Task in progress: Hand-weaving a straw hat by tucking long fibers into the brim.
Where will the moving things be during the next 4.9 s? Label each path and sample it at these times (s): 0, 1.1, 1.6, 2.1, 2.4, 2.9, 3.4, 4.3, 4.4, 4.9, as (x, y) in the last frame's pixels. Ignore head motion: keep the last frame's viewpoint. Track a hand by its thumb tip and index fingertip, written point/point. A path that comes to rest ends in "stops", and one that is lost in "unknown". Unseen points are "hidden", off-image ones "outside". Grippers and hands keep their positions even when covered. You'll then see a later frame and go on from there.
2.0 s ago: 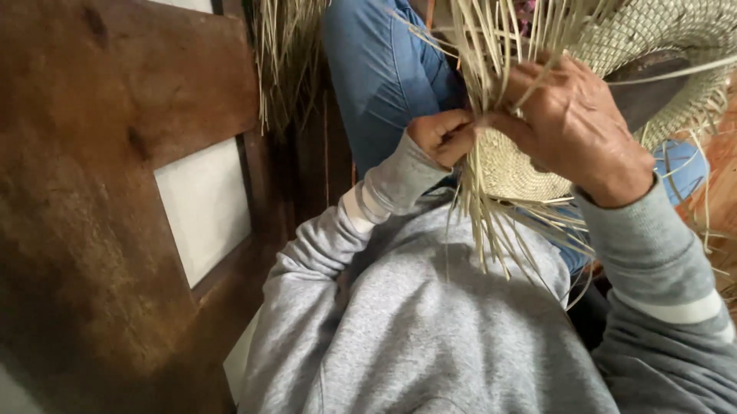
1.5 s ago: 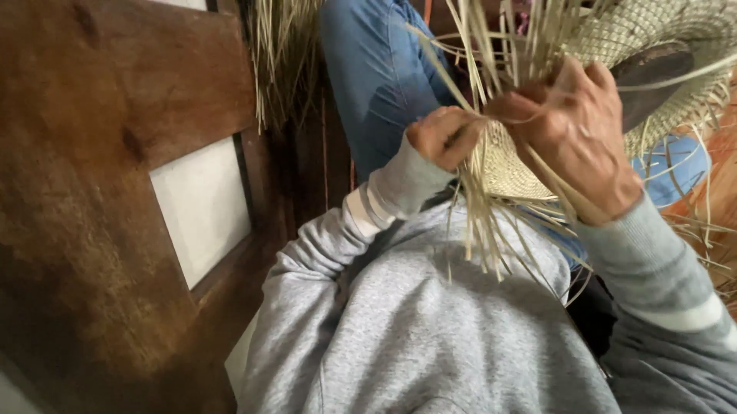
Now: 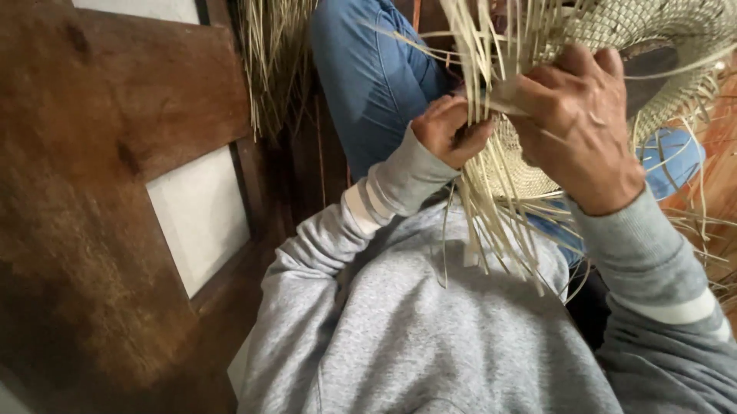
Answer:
partly woven straw hat with dark wooden form: (616, 83) (620, 82) (630, 84) (628, 75) (633, 74) (616, 84) (627, 85) (627, 87) (628, 87) (608, 84)
left hand: (489, 125)/(478, 132) (503, 113)/(499, 103) (497, 115)/(494, 112) (504, 109)/(496, 100) (509, 104)/(506, 96) (502, 101)/(496, 107) (508, 105)/(499, 96) (478, 118)/(468, 111) (472, 118)/(467, 113) (462, 120)/(465, 113)
right hand: (502, 93)/(504, 99) (506, 103)/(521, 103) (501, 71)/(502, 76) (529, 94)/(528, 93) (512, 87)/(533, 103) (529, 156)/(523, 155) (536, 126)/(519, 91) (507, 221)/(501, 195) (548, 197)/(561, 164) (476, 129)/(468, 120)

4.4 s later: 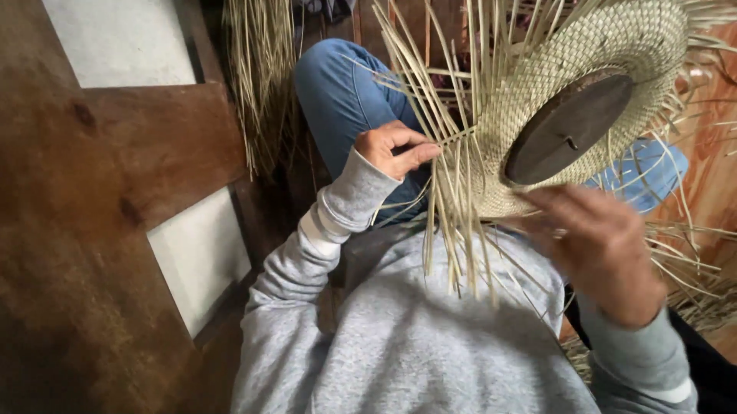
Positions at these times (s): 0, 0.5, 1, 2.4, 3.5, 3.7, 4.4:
partly woven straw hat with dark wooden form: (572, 117) (551, 117) (552, 119) (552, 117) (563, 109) (562, 111) (570, 111)
left hand: (436, 152)/(433, 147) (429, 154)/(432, 147) (425, 152)/(433, 139) (434, 151)/(442, 153) (451, 145)/(454, 135) (447, 142)/(441, 148) (454, 138)/(459, 129)
right hand: (507, 224)/(513, 194) (438, 163)/(430, 156) (430, 149)/(436, 142) (449, 152)/(439, 147) (452, 136)/(458, 127) (463, 137)/(450, 142) (466, 145)/(455, 136)

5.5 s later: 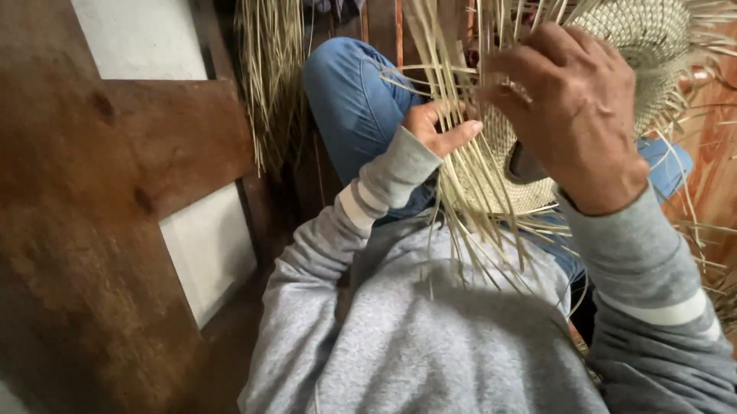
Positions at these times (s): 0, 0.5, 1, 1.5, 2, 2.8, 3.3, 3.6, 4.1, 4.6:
partly woven straw hat with dark wooden form: (585, 103) (582, 105) (575, 109) (591, 111) (591, 114) (568, 111) (568, 113) (569, 110) stops
left hand: (478, 125)/(478, 115) (477, 127)/(468, 116) (447, 115)/(471, 104) (486, 129)/(473, 109) (500, 120)/(484, 105) (439, 135)/(439, 128) (440, 139)/(441, 129) (442, 139)/(443, 132) (437, 140)/(442, 132) (444, 141)/(451, 132)
right hand: (479, 78)/(496, 76) (480, 90)/(495, 96) (503, 180)/(490, 172) (495, 147)/(495, 132) (413, 189)/(405, 191) (517, 135)/(525, 125) (532, 128)/(540, 128) (488, 153)/(471, 123) (436, 134)/(443, 115) (440, 128)/(478, 127)

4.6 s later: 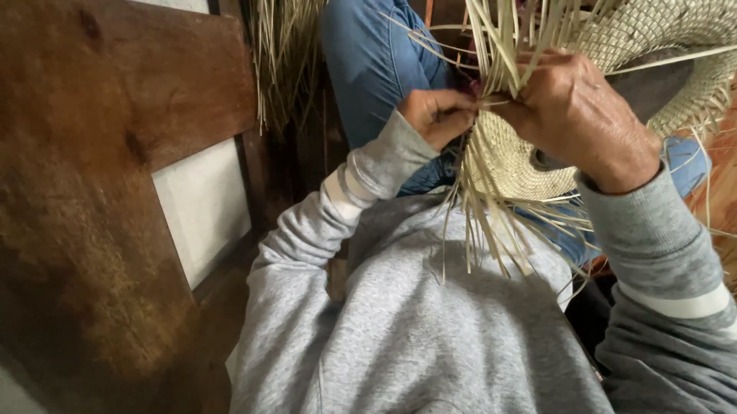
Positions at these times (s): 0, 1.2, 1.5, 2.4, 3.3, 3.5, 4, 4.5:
partly woven straw hat with dark wooden form: (624, 90) (627, 87) (628, 87) (629, 85) (634, 85) (633, 86) (639, 92) (631, 93)
left hand: (473, 116)/(481, 107) (486, 116)/(485, 112) (493, 109)/(493, 108) (500, 98)/(469, 118) (517, 101)/(510, 95) (517, 100)/(521, 86) (519, 97)/(505, 108) (527, 86)/(479, 106)
right hand: (479, 102)/(521, 105) (505, 84)/(503, 91) (493, 103)/(513, 80) (506, 107)/(507, 94) (529, 70)/(542, 74) (525, 95)/(540, 85) (538, 45)/(554, 50) (549, 118)/(534, 124)

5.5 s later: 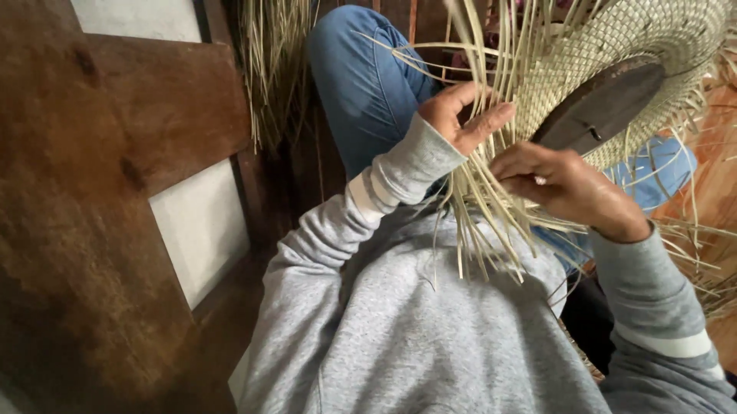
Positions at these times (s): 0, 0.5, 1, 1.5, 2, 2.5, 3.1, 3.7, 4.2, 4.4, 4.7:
left hand: (508, 111)/(480, 117) (465, 139)/(457, 118) (404, 125)/(396, 122) (453, 126)/(454, 112) (466, 121)/(468, 114) (465, 117)/(465, 116) (468, 117)/(466, 119) (459, 120)/(469, 115) (466, 118)/(475, 113) (468, 116)/(474, 111) (432, 120)/(457, 117)
right hand: (506, 188)/(493, 175) (487, 134)/(486, 126) (510, 100)/(510, 110) (482, 118)/(507, 136) (595, 84)/(591, 121) unknown

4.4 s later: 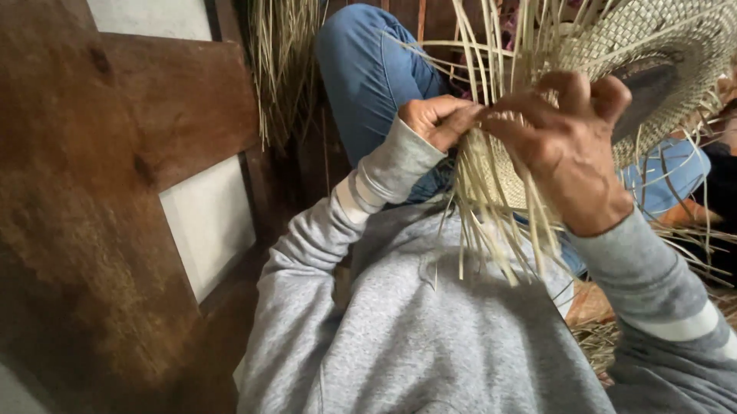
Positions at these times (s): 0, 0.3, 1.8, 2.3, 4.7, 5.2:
partly woven straw hat with dark wooden form: (620, 98) (617, 100) (628, 97) (621, 99) (607, 101) (607, 110)
left hand: (478, 116)/(485, 111) (442, 120)/(468, 117) (498, 106)/(474, 107) (508, 110)/(481, 119) (468, 95)/(507, 87) (499, 117)/(482, 104)
right hand: (480, 130)/(485, 114) (472, 106)/(507, 91) (528, 74)/(532, 83) (569, 82)/(541, 72) unknown

